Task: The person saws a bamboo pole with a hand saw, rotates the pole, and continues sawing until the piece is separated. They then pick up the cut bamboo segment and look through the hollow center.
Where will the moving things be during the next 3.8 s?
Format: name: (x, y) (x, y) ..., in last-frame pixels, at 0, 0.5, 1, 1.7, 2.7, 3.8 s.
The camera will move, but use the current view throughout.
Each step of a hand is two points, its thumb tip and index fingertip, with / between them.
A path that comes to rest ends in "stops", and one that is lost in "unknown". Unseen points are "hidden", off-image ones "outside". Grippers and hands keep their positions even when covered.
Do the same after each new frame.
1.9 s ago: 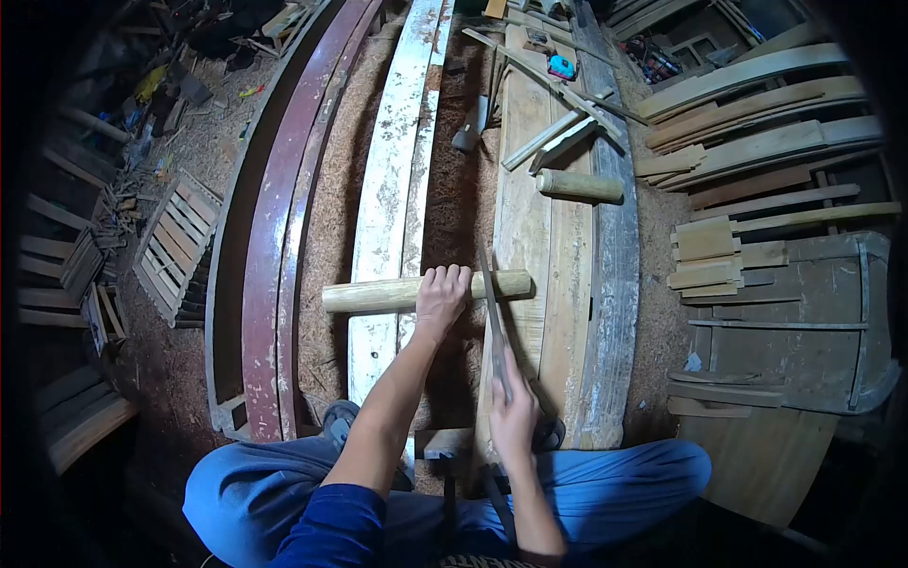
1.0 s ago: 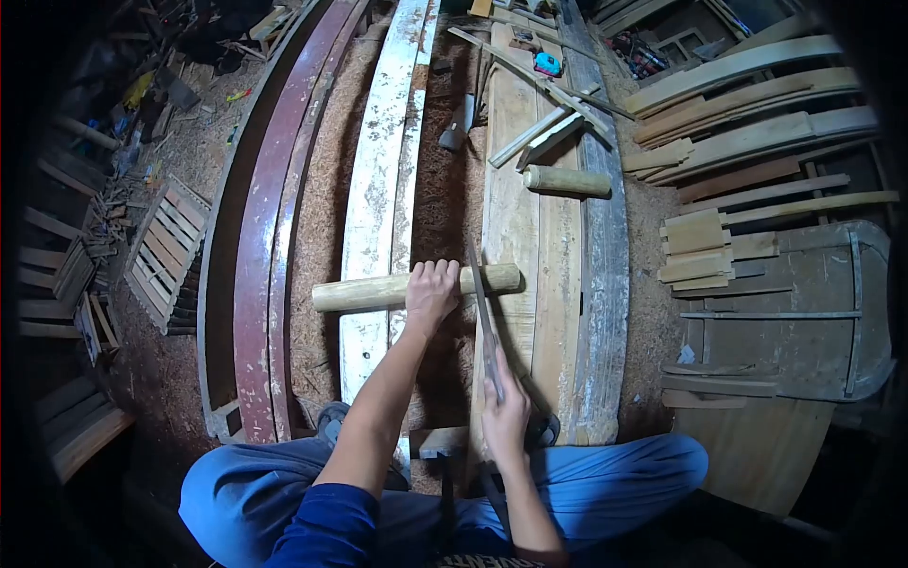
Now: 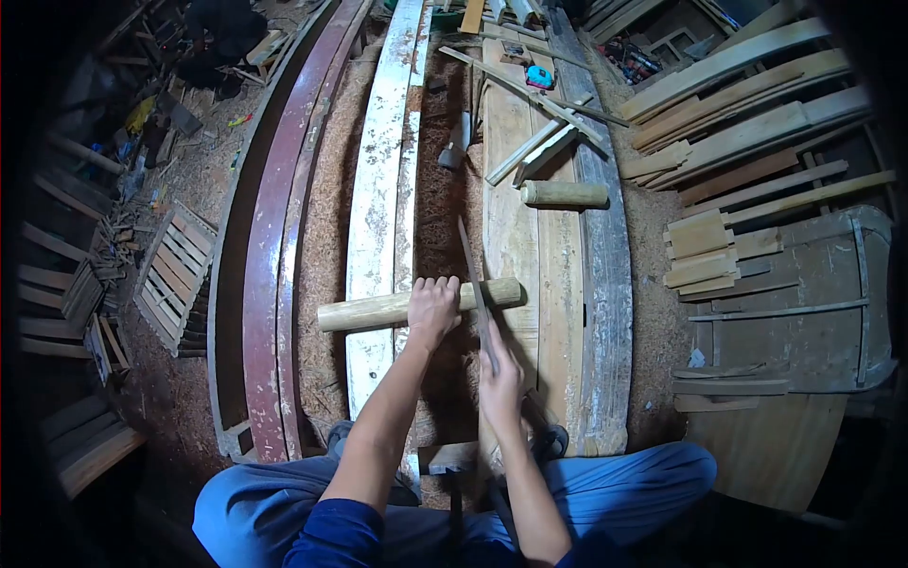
hand saw: (478, 295) (483, 329) (484, 330) (485, 327) (478, 308) (486, 333)
right hand: (486, 354)/(493, 323) (488, 391)/(497, 361) (487, 385)/(497, 355) (492, 389)/(498, 358) (483, 363)/(490, 331) (493, 394)/(501, 361)

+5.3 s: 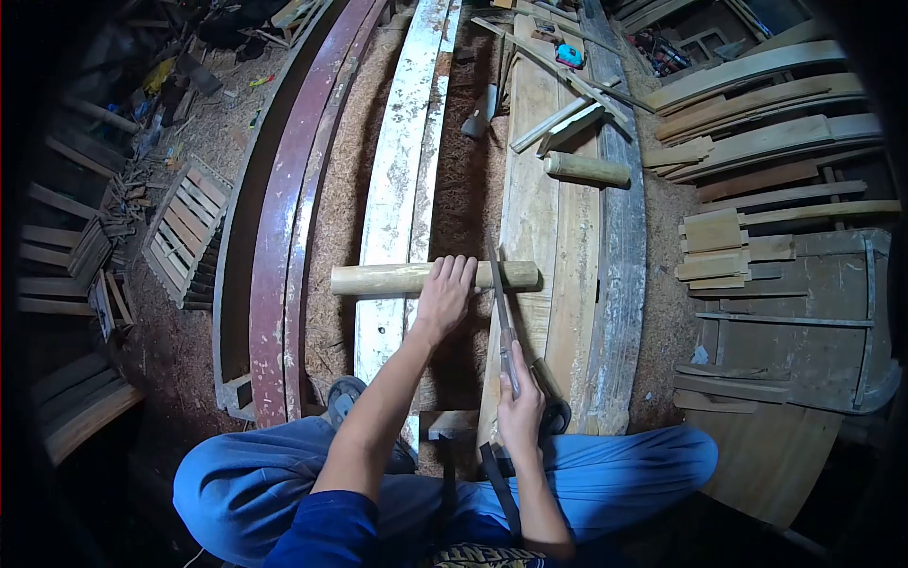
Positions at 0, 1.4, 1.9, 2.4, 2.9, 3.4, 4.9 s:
hand saw: (504, 312) (502, 294) (509, 309) (498, 268) (501, 275) stops
left hand: (477, 287)/(471, 257) (480, 282)/(472, 254) (482, 289)/(474, 262) (473, 296)/(473, 264) (476, 301)/(468, 271) (470, 299)/(474, 264) (463, 300)/(473, 269)
right hand: (506, 373)/(518, 339) (506, 354)/(517, 322) (510, 371)/(522, 337) (502, 323)/(512, 289) (503, 329)/(512, 296) (505, 329)/(514, 294) (507, 338)/(517, 304)

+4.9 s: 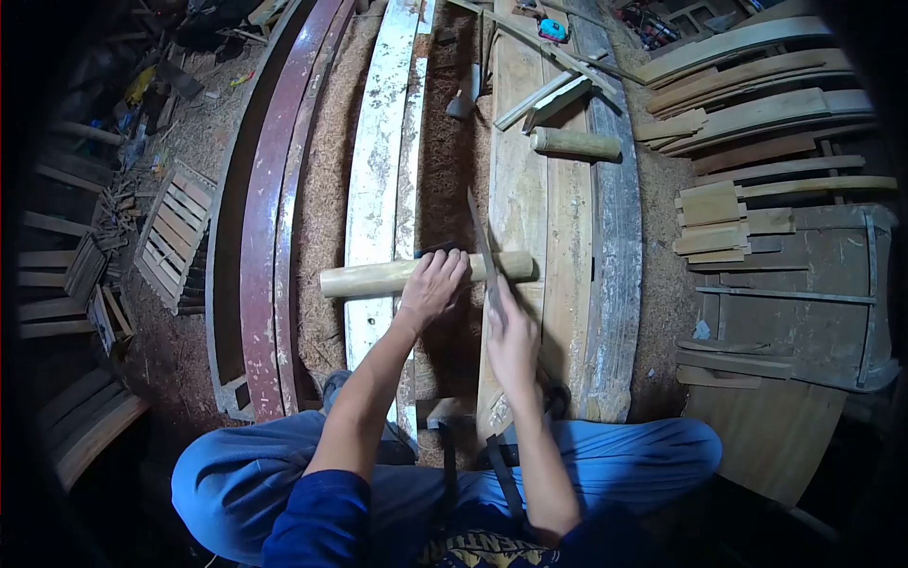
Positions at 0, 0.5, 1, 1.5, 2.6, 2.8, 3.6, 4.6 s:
hand saw: (488, 261) (504, 323) (491, 272) (497, 284) (500, 299) (487, 237) (490, 275) (502, 319)
left hand: (452, 286)/(460, 253) (456, 290)/(463, 259) (457, 283)/(460, 251) (472, 277)/(461, 243) (473, 268)/(459, 239) (465, 284)/(463, 250) (463, 271)/(454, 242) (460, 286)/(459, 248)
right hand: (497, 323)/(506, 287) (506, 373)/(516, 337) (499, 324)/(507, 286) (506, 345)/(516, 307) (505, 355)/(516, 317) (496, 291)/(505, 256) (495, 334)/(507, 296) (505, 367)/(514, 329)

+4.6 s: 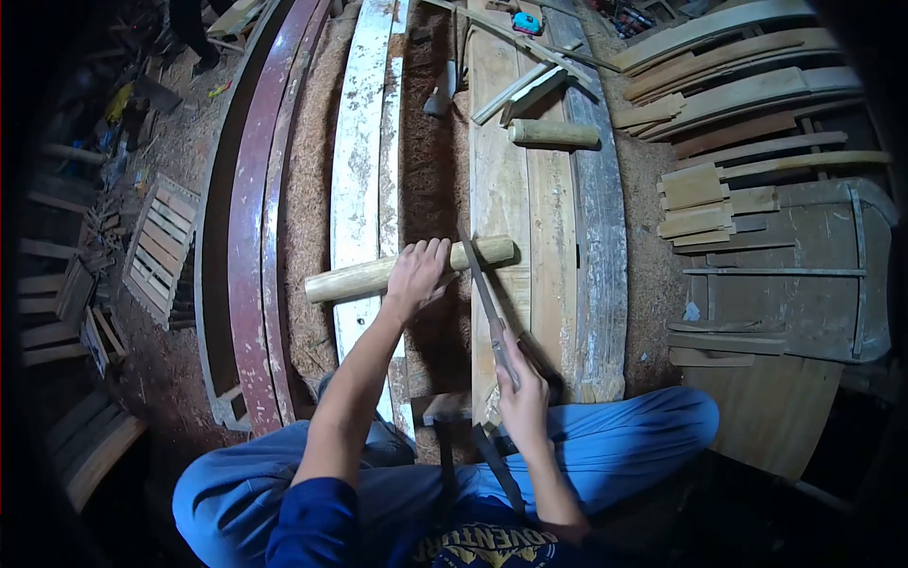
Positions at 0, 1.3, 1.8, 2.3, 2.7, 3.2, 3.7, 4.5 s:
hand saw: (490, 310) (472, 260) (495, 312) (491, 301) (491, 304) (492, 303) (471, 255) (480, 276)
left hand: (447, 281)/(443, 243) (445, 291)/(443, 249) (445, 291)/(447, 252) (451, 284)/(448, 253) (445, 286)/(443, 259) (438, 274)/(439, 246) (440, 262)/(442, 254) (442, 262)/(443, 259)
right hand: (497, 357)/(503, 319) (490, 317)/(493, 279) (510, 372)/(514, 333) (509, 355)/(513, 315) (505, 361)/(512, 322) (504, 366)/(515, 329) (485, 304)/(492, 266) (495, 333)/(499, 295)

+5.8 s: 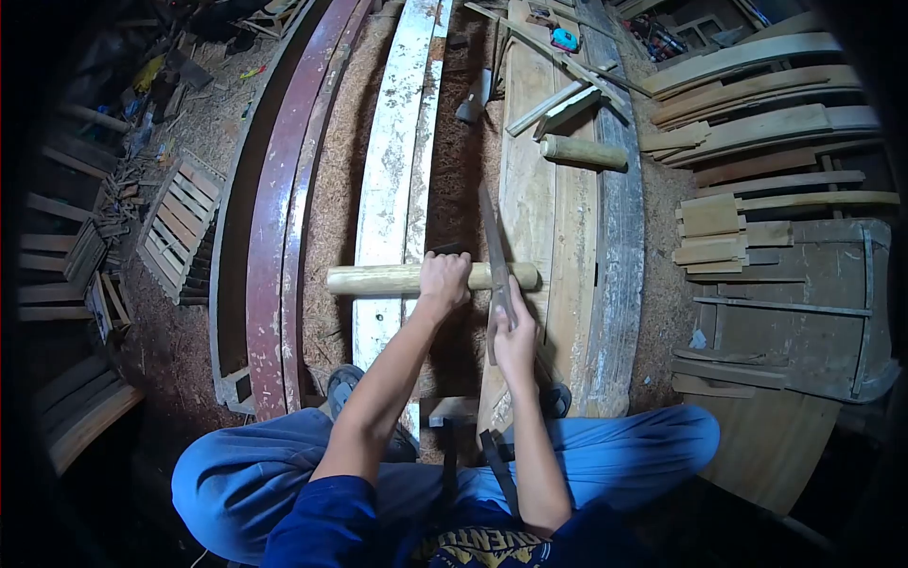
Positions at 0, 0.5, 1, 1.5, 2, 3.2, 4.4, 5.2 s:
long bamboo pole: (431, 278) (429, 271) (430, 270) (432, 266) (426, 259) (434, 271) stops
hand saw: (498, 261) (493, 266) (500, 287) (514, 293) (495, 272) (503, 284) (510, 283) (500, 262)
left hand: (457, 287)/(460, 272) (454, 276)/(453, 260) (457, 279)/(454, 260) (464, 270)/(453, 251) (455, 267)/(456, 247) (466, 276)/(463, 260) (469, 277)/(466, 267) (468, 282)/(468, 266)
right hand: (503, 311)/(514, 277) (495, 320)/(507, 286) (506, 350)/(515, 313) (526, 356)/(532, 319) (498, 332)/(510, 297) (504, 335)/(514, 300) (515, 348)/(525, 313) (507, 320)/(516, 282)

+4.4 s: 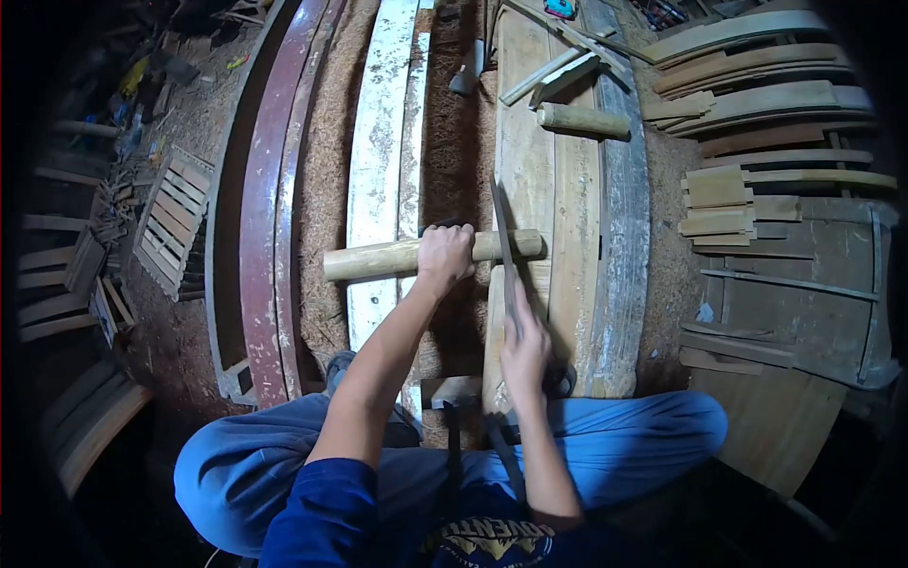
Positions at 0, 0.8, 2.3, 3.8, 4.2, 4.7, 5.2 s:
hand saw: (508, 260) (496, 238) (513, 276) (510, 255) (507, 239) (517, 284) (505, 235)
right hand: (515, 329)/(524, 292) (505, 300)/(513, 260) (521, 340)/(530, 301) (516, 316)/(527, 275) (513, 304)/(520, 261) (520, 339)/(528, 299) (509, 295)/(518, 259)

